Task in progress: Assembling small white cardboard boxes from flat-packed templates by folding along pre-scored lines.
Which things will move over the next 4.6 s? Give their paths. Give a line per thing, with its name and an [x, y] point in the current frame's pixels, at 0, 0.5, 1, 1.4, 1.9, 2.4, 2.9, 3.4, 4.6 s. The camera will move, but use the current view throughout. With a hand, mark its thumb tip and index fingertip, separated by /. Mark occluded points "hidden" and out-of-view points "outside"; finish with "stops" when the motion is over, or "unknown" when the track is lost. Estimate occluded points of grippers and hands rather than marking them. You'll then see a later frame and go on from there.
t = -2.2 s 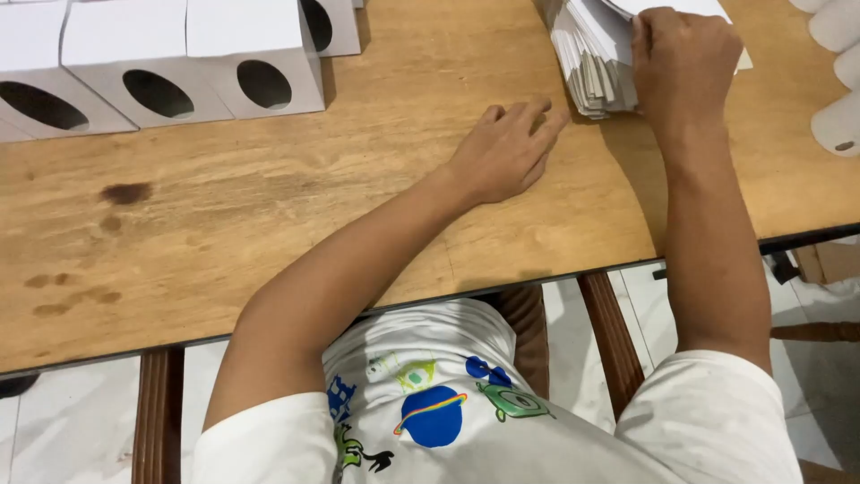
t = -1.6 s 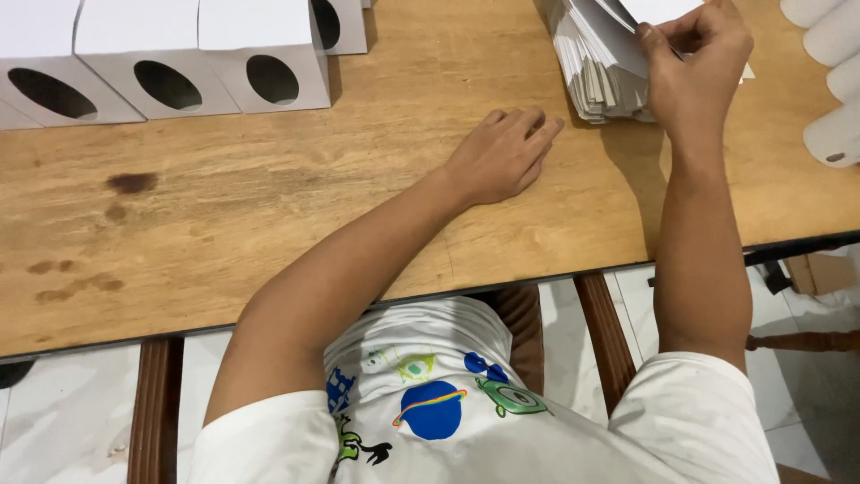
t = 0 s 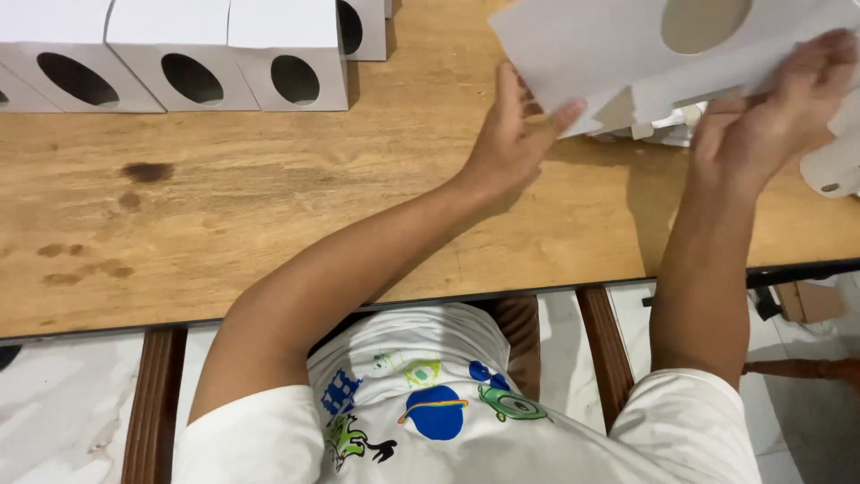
white cardboard box template with oval window: [658, 56] [445, 172] [445, 174] [454, 157] [456, 163] [456, 169] [460, 163] [464, 158] [479, 145]
left hand: [574, 103]/[549, 69] [424, 105]/[440, 113] [324, 64]/[437, 95] [389, 99]/[413, 57] [395, 104]/[414, 80] [418, 148]/[404, 62] [402, 142]/[408, 98] [403, 149]/[415, 131] [426, 145]/[441, 128]
right hand: [825, 39]/[824, 31] [477, 231]/[463, 164] [445, 211]/[443, 103] [445, 175]/[461, 79] [467, 181]/[452, 94] [465, 175]/[442, 108] [475, 156]/[460, 95] [468, 163]/[419, 126] [495, 141]/[439, 96]

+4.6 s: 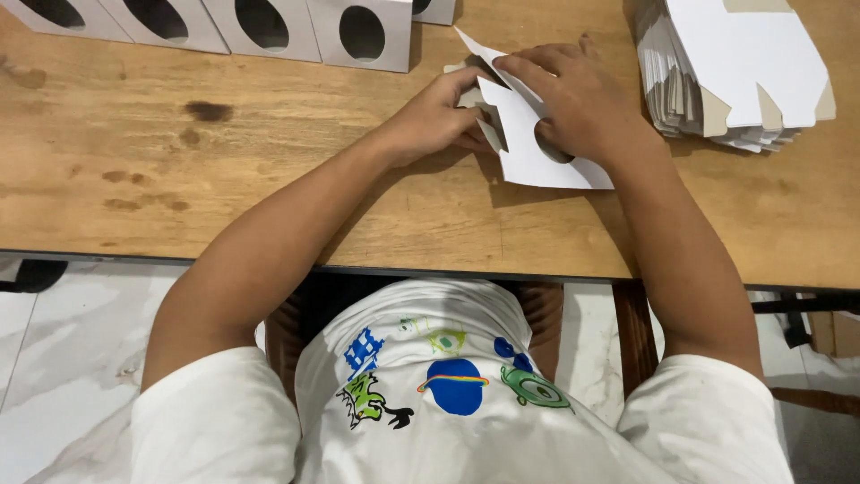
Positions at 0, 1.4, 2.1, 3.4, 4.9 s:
white cardboard box template with oval window: [540, 121] [558, 72] [566, 69] [533, 101] [518, 106]
left hand: [487, 114]/[506, 97] [469, 114]/[477, 120] [501, 93]/[497, 49] [502, 109]/[517, 75] [491, 103]/[494, 88]
right hand: [554, 120]/[506, 64] [604, 65]/outside [601, 18]/outside [502, 96]/[511, 94] [506, 105]/[505, 70]

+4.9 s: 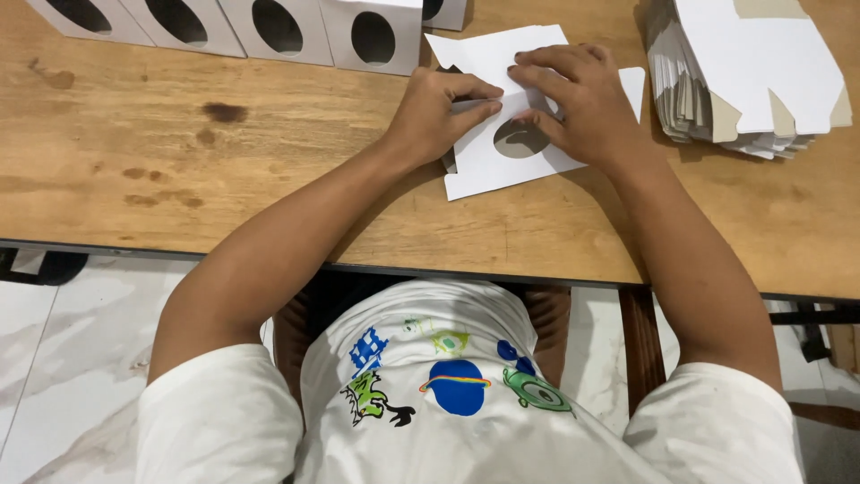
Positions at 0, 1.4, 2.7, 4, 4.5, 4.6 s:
white cardboard box template with oval window: [527, 110] [548, 85] [559, 63] [534, 77] [538, 70] [537, 70]
left hand: [500, 107]/[502, 93] [511, 114]/[510, 94] [505, 98]/[481, 18] [508, 114]/[503, 94] [504, 102]/[496, 85] [505, 101]/[496, 84]
right hand: [514, 109]/[514, 74] [529, 96]/[535, 101] [522, 114]/[551, 48] [524, 83]/[519, 97] [520, 79]/[527, 73] [537, 76]/[541, 72]

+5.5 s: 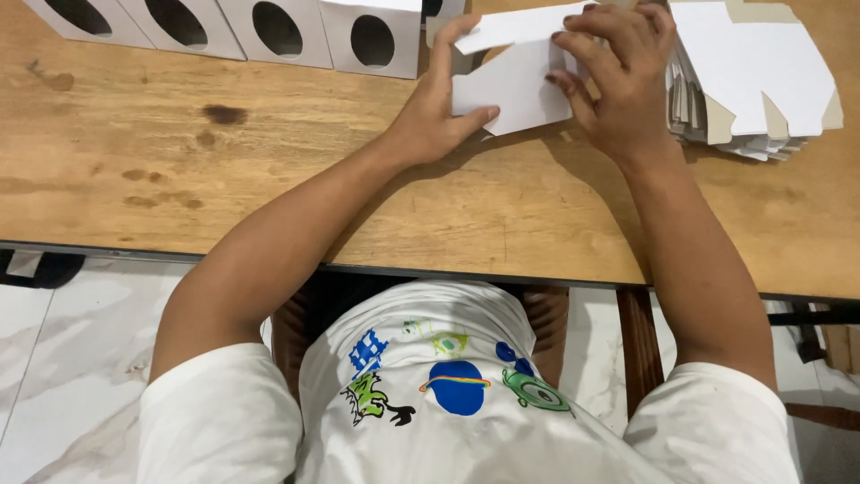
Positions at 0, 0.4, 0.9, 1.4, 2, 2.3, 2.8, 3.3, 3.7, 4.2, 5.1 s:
white cardboard box template with oval window: [531, 67] [517, 60] [528, 61] [560, 66] [541, 167] [550, 148] [550, 134] [544, 136] [550, 109] [558, 65] [518, 53]
left hand: [495, 107]/[472, 19] [487, 74]/[452, 0] [508, 102]/[483, 12] [463, 53]/outside [498, 106]/[505, 80] [490, 97]/[496, 84] [490, 111]/[511, 92] [512, 113]/[535, 69] [481, 85]/[512, 57] [468, 76]/[497, 26] [463, 64]/[448, 20]
right hand: [551, 62]/[559, 44] [520, 98]/[522, 76] [573, 56]/[562, 54] [689, 24]/[657, 27] [509, 199]/[492, 107] [497, 234]/[461, 146] [602, 106]/[568, 52] [558, 112]/[531, 81] [548, 163]/[538, 147] [578, 112]/[610, 37] [526, 80]/[597, 23]

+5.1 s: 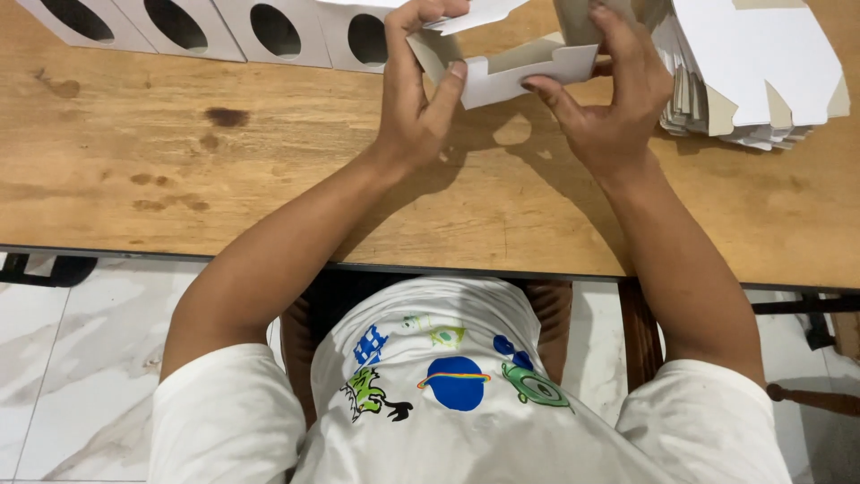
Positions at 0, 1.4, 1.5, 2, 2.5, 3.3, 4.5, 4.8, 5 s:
white cardboard box template with oval window: [517, 47] [525, 95] [521, 96] [550, 87] [557, 83] [552, 67] [543, 83] [530, 80] [524, 75]
left hand: [461, 60]/[445, 15] [519, 152]/[502, 121] [514, 157]/[495, 131] [527, 162]/[475, 155] [492, 135]/[515, 80] [483, 118]/[475, 138] [506, 128]/[472, 91] [477, 94]/[445, 74] [478, 94]/[449, 76]
right hand: [526, 73]/[597, 15] [533, 98]/[519, 85] [515, 121]/[512, 97] [538, 135]/[532, 146] [530, 144]/[535, 145] [534, 132]/[539, 137] [593, 125]/[601, 80] [597, 185]/[584, 109] [577, 239]/[587, 107]

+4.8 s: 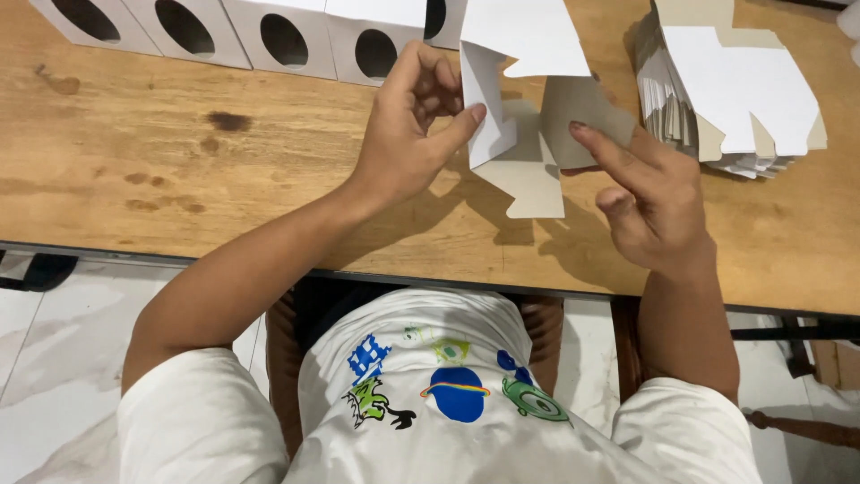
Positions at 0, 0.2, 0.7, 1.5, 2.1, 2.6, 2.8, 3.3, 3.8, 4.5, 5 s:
white cardboard box template with oval window: [535, 101] [529, 96] [527, 82] [493, 95] [491, 81] [501, 93] [505, 99] [513, 88] [515, 95] [513, 91] [582, 98]
left hand: [483, 112]/[454, 92] [486, 111]/[458, 93] [507, 173]/[475, 103] [511, 166]/[481, 112] [514, 176]/[496, 131] [525, 200]/[511, 149] [525, 204]/[509, 161] [521, 200]/[498, 157] [523, 207]/[506, 166] [515, 206]/[505, 182] [477, 137]/[471, 113]
right hand: [597, 202]/[584, 131] [574, 256]/[586, 129] [566, 146]/[589, 116] [522, 152]/[506, 126] [537, 138]/[533, 131] [546, 157]/[529, 163] [552, 161]/[531, 172] [607, 124]/[563, 143] [600, 145]/[553, 166] [581, 141]/[591, 97] [655, 106]/[638, 84]

